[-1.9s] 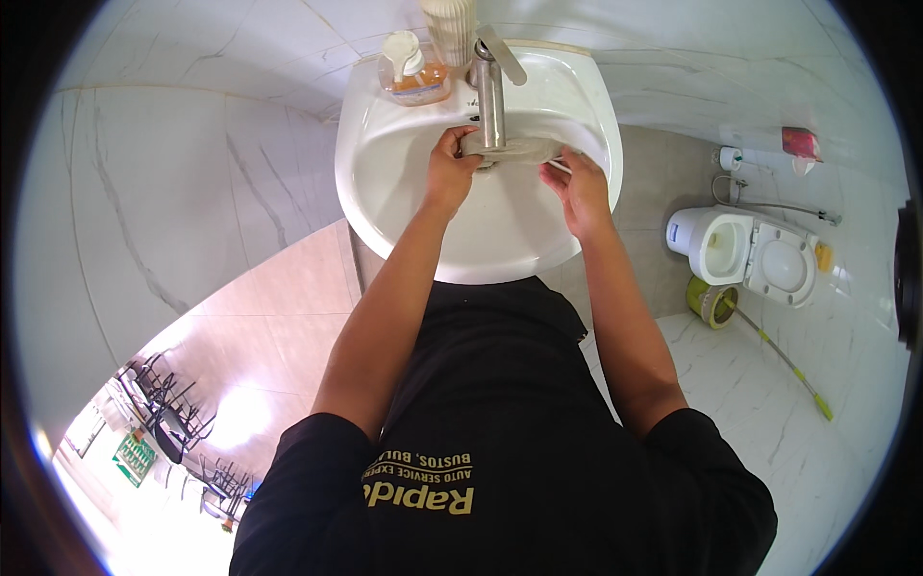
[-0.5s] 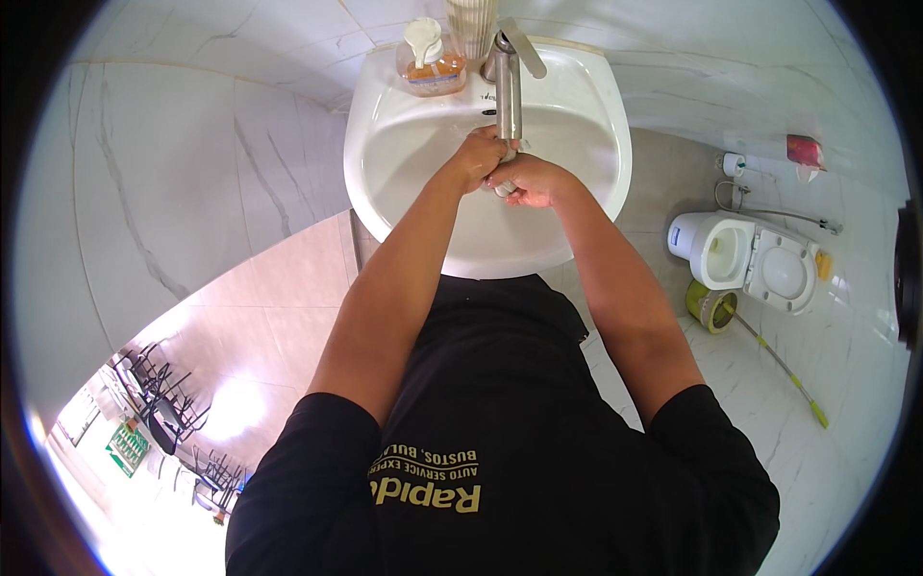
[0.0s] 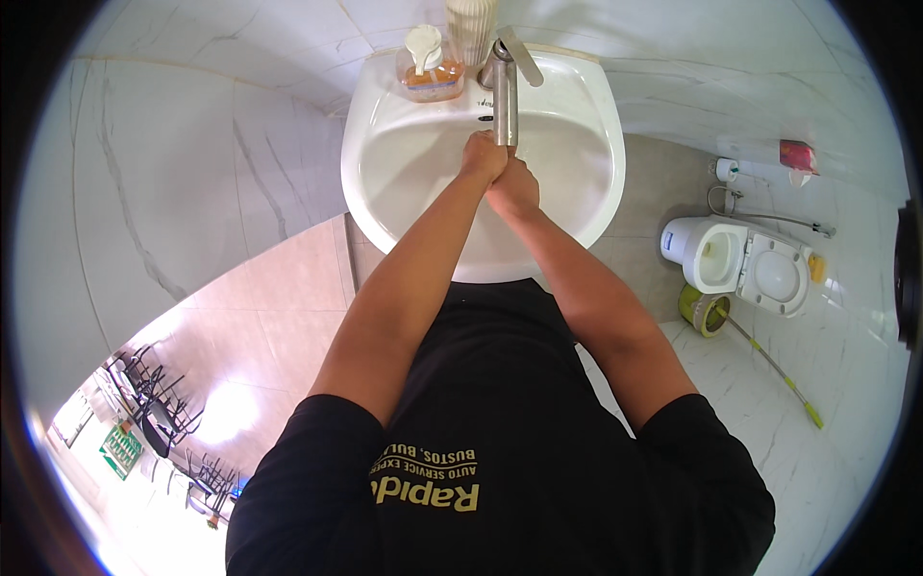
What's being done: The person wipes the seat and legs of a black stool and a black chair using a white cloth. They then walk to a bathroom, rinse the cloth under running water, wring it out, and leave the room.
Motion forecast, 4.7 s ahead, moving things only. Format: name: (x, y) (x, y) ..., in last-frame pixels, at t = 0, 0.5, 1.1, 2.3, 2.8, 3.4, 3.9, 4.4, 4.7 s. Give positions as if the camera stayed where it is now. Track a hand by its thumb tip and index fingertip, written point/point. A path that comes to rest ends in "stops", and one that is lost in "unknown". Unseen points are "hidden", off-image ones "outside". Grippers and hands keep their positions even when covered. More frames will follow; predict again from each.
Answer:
white cloth: (502, 172) (497, 170) (511, 154) hidden (500, 180) (503, 186) (507, 191) (489, 190) (492, 204)
left hand: (508, 142)/(504, 145) (499, 148)/(502, 144) (511, 145)/(505, 128) (486, 183)/(481, 179) (484, 200)/(488, 170) (509, 205)/(516, 195) (493, 199)/(485, 199) (496, 221)/(491, 216) (496, 225)/(502, 207)
right hand: (480, 174)/(502, 157) (533, 154)/(540, 128) (517, 93)/(536, 92) (497, 188)/(503, 187) (506, 193)/(511, 188) (502, 230)/(521, 224) (503, 189)/(509, 180) (496, 197)/(496, 185) (497, 214)/(498, 198)

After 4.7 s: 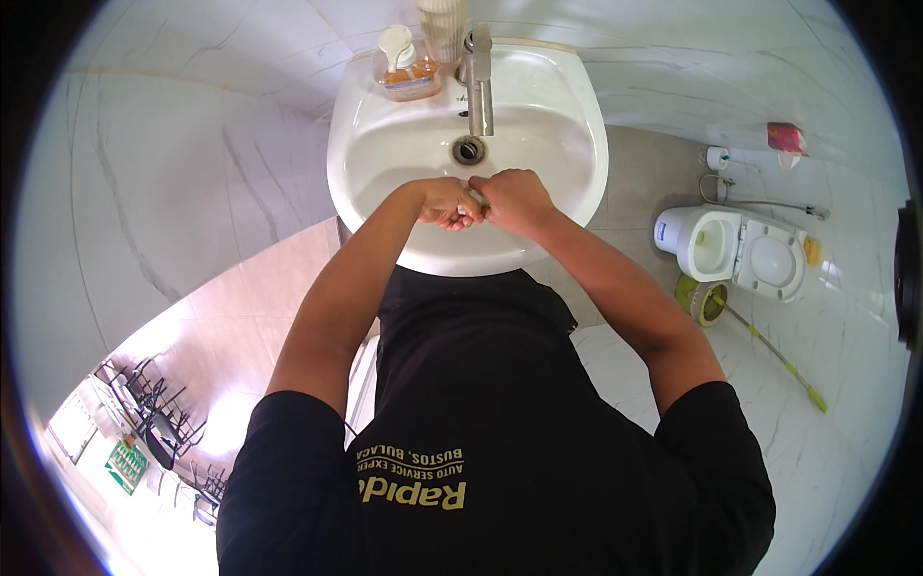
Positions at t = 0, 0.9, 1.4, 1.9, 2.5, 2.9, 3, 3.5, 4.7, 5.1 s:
white cloth: (476, 199) (499, 194) (486, 175) (496, 180) (501, 224) (495, 198) (493, 193) (487, 168) (467, 178) (471, 167)
left hand: (481, 219)/(487, 202) (484, 196)/(478, 188) (481, 195)/(475, 195) (502, 197)/(494, 185) (491, 215)/(510, 196) (474, 182)/(470, 181) (472, 181)/(468, 181) (482, 184)/(476, 188) (455, 175)/(447, 156) (453, 174)/(447, 149)
right hand: (481, 209)/(481, 193) (482, 213)/(498, 220) (494, 177)/(498, 171) (512, 197)/(519, 196) (481, 237)/(511, 232) (491, 189)/(498, 192) (493, 182)/(498, 185) (493, 177)/(500, 174) (515, 181)/(518, 167) (490, 174)/(493, 160)

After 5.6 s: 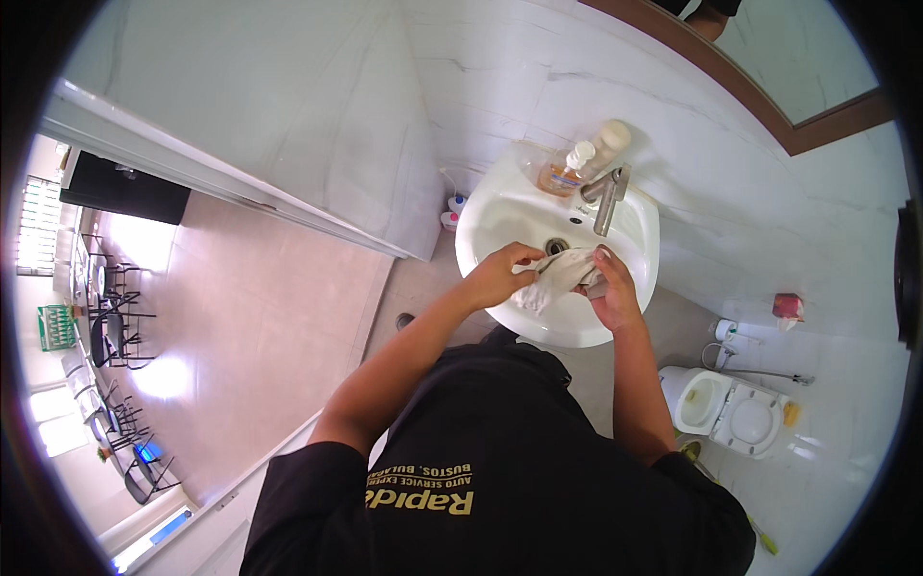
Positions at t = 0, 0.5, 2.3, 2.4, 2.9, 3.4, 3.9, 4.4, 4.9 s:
white cloth: (555, 275) (528, 263) (564, 278) (556, 275) (574, 266) (581, 266) (578, 277) (549, 297) (561, 278)
left hand: (537, 277)/(538, 255) (516, 259)/(523, 253) (533, 232)/(525, 229) (523, 233)/(519, 237) (531, 262)/(533, 254) (531, 266)/(535, 252) (534, 274)/(524, 265) (512, 239)/(554, 265) (529, 258)/(531, 252)
right hand: (593, 253)/(582, 252) (560, 259)/(562, 246) (605, 286)/(611, 274) (607, 285)/(611, 264) (614, 286)/(617, 265) (616, 295)/(624, 262) (620, 298)/(620, 277) (607, 279)/(589, 273) (605, 282)/(603, 271)

